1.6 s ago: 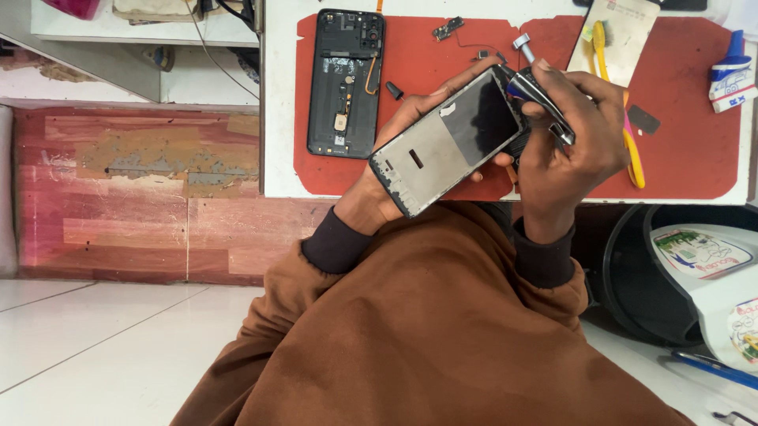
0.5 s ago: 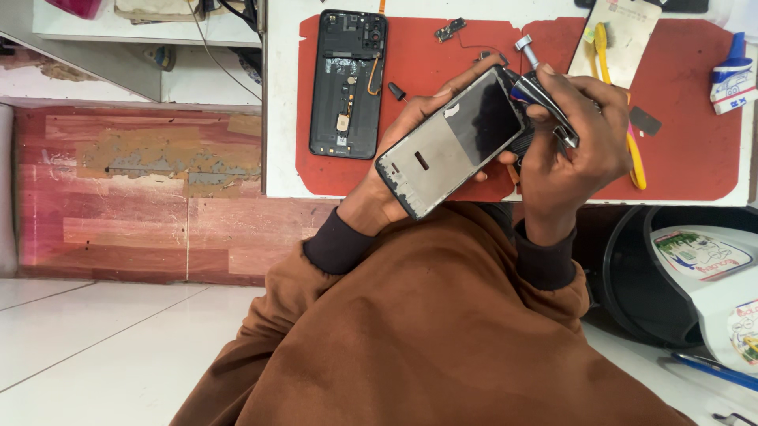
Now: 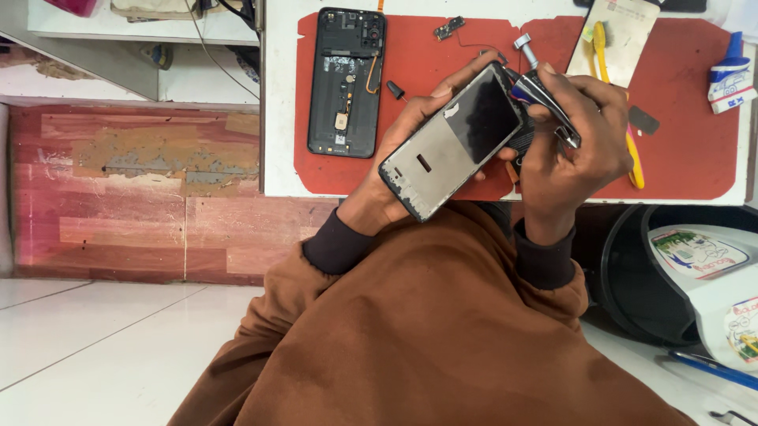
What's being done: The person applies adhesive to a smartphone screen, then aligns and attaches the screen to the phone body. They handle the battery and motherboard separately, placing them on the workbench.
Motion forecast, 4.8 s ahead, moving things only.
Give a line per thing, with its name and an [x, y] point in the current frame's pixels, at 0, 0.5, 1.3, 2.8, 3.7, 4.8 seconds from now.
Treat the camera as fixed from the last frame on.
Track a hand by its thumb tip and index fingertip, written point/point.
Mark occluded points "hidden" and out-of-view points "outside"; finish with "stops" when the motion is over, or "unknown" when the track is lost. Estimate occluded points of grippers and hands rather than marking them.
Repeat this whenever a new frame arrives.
black phone frame with silver plate: [451, 142] [454, 144] [455, 138] [455, 140] [450, 134] [460, 161]
dark adhesive tube: [545, 103] [545, 103] [546, 107] [542, 108] [546, 111] [604, 96]
left hand: [440, 90]/[488, 63] [444, 93]/[488, 61] [445, 95]/[485, 51] [448, 100]/[485, 57] [435, 95]/[472, 46] [421, 112]/[490, 63]
right hand: [530, 91]/[546, 72] [532, 89]/[548, 71] [532, 92]/[550, 72] [530, 91]/[546, 69] [529, 95]/[551, 73] [630, 100]/[628, 62]

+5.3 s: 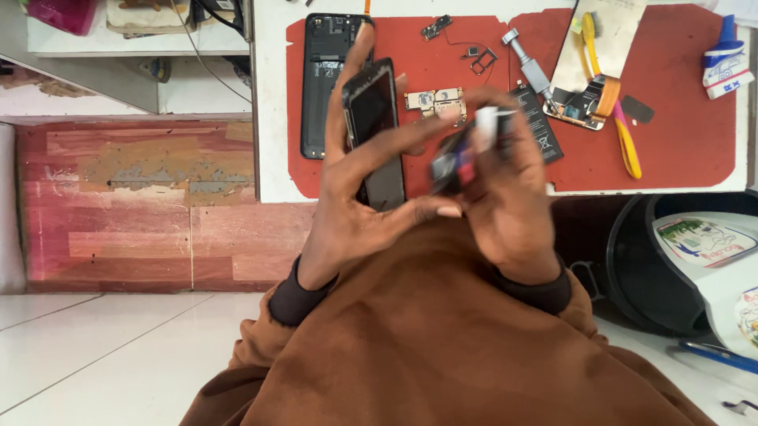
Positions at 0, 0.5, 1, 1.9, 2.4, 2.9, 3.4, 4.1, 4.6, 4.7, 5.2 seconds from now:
black phone frame with silver plate: [375, 128] [262, 118] [339, 123] [353, 118] [354, 121] [366, 138] [341, 120] [357, 122] [379, 131] [382, 131] [393, 133]
dark adhesive tube: [465, 154] [338, 164] [371, 166] [387, 165] [388, 169] [420, 215] [669, 57] [658, 58] stops
small black tube cap: [379, 92] [379, 92] [434, 87] [446, 143] [427, 161] hidden hidden [645, 3] stops
phone screen with orange flex cable: [596, 59] [596, 59] [596, 59] [596, 59] [596, 59] [596, 59] [596, 59] [593, 57] [612, 35] [627, 37] [646, 42]
yellow and pink toothbrush: [611, 101] [611, 101] [611, 101] [611, 101] [611, 101] [611, 101] [611, 101] [611, 101] [627, 36] [667, 4] [682, 68]
silver precision screwdriver: [531, 69] [531, 69] [531, 69] [531, 69] [531, 69] [531, 69] [531, 69] [531, 69] [534, 49] [540, 40] outside
left hand: [455, 212]/[438, 125] [391, 176]/[357, 118] [414, 188]/[400, 139] [424, 172]/[399, 141] [425, 178]/[401, 139] [446, 242]/[440, 181] [419, 172]/[408, 167] [412, 157]/[415, 154] [426, 166]/[433, 160] [431, 167]/[438, 161] [437, 167]/[445, 167]
right hand: [486, 138]/[474, 101] [412, 99]/[426, 69] [447, 104]/[438, 80] [456, 153]/[456, 125] [433, 167]/[440, 140] [436, 204]/[416, 186] [693, 57]/[692, 72] [579, 107]/[599, 73] [676, 64]/[664, 53] [698, 55]/[688, 50] [741, 24]/[736, 14]

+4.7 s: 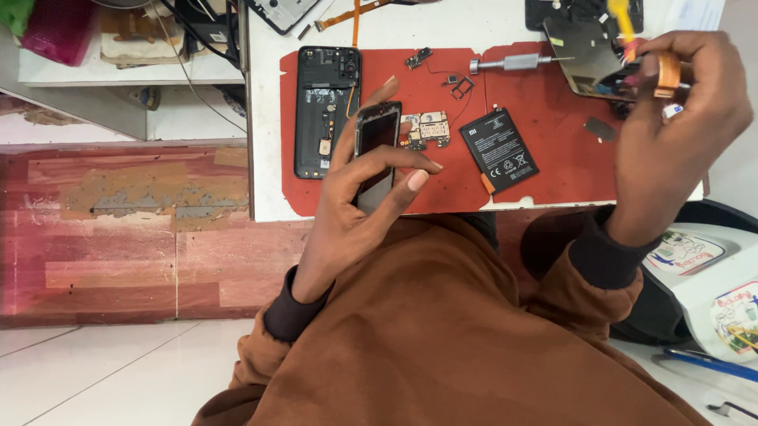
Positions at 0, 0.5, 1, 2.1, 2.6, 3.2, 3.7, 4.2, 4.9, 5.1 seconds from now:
black phone frame with silver plate: [377, 144] [387, 146] [388, 147] [345, 135] [332, 142] [335, 144] [349, 143] [315, 143] [324, 142] [358, 146]
phone screen with orange flex cable: [592, 62] [606, 66] [582, 71] [489, 175] [457, 217] [457, 223] [470, 218] [439, 216] [415, 248] [408, 256]
yellow and pink toothbrush: [625, 33] [635, 97] stops
silver precision screwdriver: [519, 63] outside stops
left hand: [423, 178]/[429, 172] [429, 177]/[436, 177] [429, 180]/[441, 173] [439, 196]/[431, 177] [414, 185]/[424, 191] [407, 190]/[426, 196] [426, 203]/[438, 201] [422, 199]/[403, 179] [409, 205]/[403, 186] [420, 212]/[399, 214]
right hand: [658, 76]/[650, 72] [693, 49]/[688, 41] [580, 143]/[625, 132] [476, 199]/[492, 176] [482, 193]/[485, 179] [517, 236]/[488, 194] [529, 227]/[491, 180] [484, 198]/[465, 177] [513, 198]/[497, 205] [524, 177]/[506, 187]

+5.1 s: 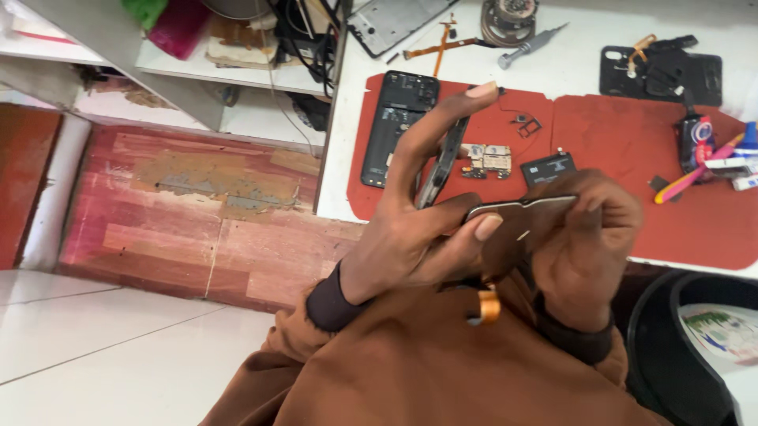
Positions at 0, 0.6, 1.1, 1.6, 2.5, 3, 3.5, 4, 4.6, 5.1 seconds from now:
black phone frame with silver plate: [445, 156] [408, 142] [417, 136] [390, 109] [345, 86] [368, 80] [415, 104] [426, 99] [410, 99] [392, 122]
phone screen with orange flex cable: [512, 237] [475, 229] [489, 230] [469, 197] [421, 170] [431, 175] [453, 208] [432, 217] [447, 200] [473, 187]
left hand: [494, 222]/[468, 223] [466, 190]/[472, 188] [478, 185]/[475, 182] [427, 145]/[452, 141] [361, 116]/[400, 102] [374, 106]/[422, 94] [419, 146]/[431, 186] [395, 125]/[443, 143] [408, 135]/[436, 162] [454, 165]/[424, 175]
right hand: [592, 211]/[569, 221] [544, 217]/[535, 202] [533, 229]/[521, 197] [500, 235]/[502, 240] [532, 209]/[538, 223] [522, 190]/[509, 161] [524, 160]/[525, 158] [596, 160]/[574, 183] [482, 193]/[491, 179] [511, 170]/[507, 166]

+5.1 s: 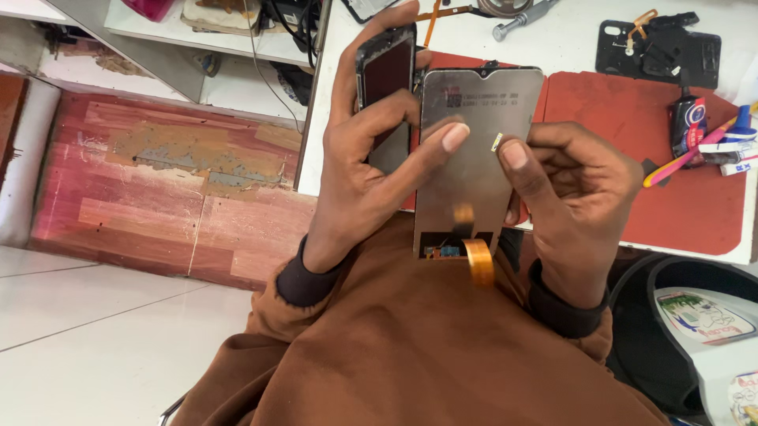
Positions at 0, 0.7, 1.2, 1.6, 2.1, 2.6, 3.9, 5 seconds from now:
black phone frame with silver plate: [386, 89] [407, 105] [417, 100] [424, 88] [434, 90] [446, 141] [405, 141] [450, 121]
phone screen with orange flex cable: [471, 163] [499, 152] [494, 170] [502, 173] [507, 151] [542, 121] [633, 104] [609, 103]
left hand: [452, 138]/[419, 150] [461, 173]/[459, 137] [471, 156]/[451, 159] [466, 141]/[458, 151] [480, 131]/[466, 154] [480, 212]/[466, 202] [475, 155]/[458, 153] [511, 181]/[495, 168]
right hand: [511, 146]/[508, 143] [543, 123]/[524, 130] [535, 131]/[509, 131] [540, 146]/[521, 140] [553, 124]/[526, 120] [594, 112]/[561, 119] [638, 128]/[698, 96] [612, 131]/[669, 84]

